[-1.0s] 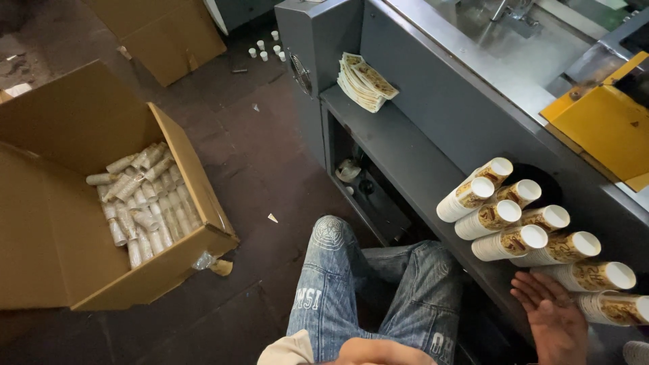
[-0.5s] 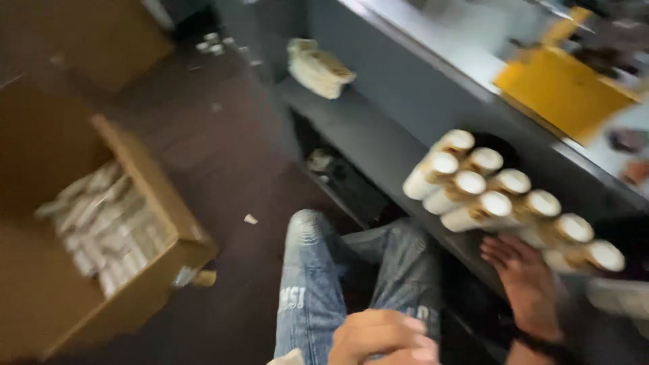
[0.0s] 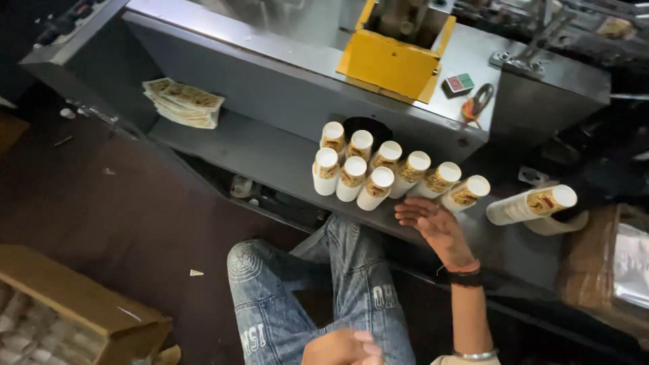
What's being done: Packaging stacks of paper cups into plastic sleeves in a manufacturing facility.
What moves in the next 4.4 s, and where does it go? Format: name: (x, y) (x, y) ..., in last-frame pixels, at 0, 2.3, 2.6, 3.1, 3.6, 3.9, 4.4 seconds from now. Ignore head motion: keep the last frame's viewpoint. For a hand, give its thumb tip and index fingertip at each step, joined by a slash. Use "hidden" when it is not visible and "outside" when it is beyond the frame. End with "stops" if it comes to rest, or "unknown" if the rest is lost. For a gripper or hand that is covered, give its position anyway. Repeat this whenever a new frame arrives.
stack of printed paper cups: hidden (525, 251) (513, 261) (515, 198) (489, 209) (421, 198) (395, 182)
right hand: (419, 220)/(406, 201) (500, 282)/(525, 256) (515, 290)/(548, 279) (495, 194)/(553, 169) (477, 220)/(508, 205) (415, 211)/(436, 183) (396, 194)/(420, 162)

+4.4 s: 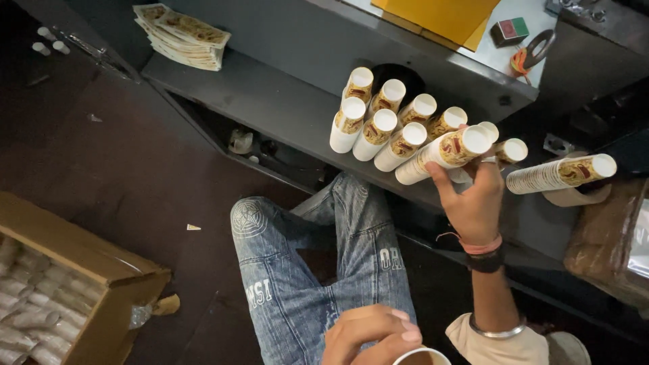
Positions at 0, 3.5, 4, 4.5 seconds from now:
stack of printed paper cups: (444, 154) (415, 171) stops
stack of printed paper cups: (560, 173) (531, 141) hidden hidden
single paper cup of tea: (422, 359) (414, 312) (385, 294) (376, 309)
left hand: (422, 352)/(414, 333) (420, 299)/(413, 287) (386, 282)/(385, 273) (367, 306)/(364, 281)
right hand: (428, 166)/(460, 132) (494, 160)/(512, 154) unknown

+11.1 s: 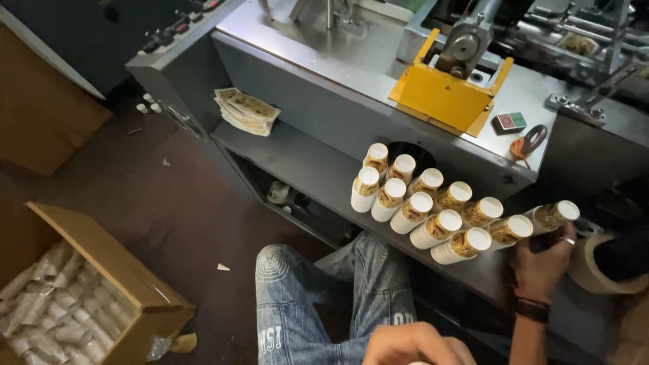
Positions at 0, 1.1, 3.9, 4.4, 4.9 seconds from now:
left hand: outside outside/(416, 360) outside outside outside
right hand: (518, 229)/(561, 217) (521, 233)/(567, 221) (525, 234)/(569, 222) (525, 237)/(573, 224) (527, 238)/(575, 225)

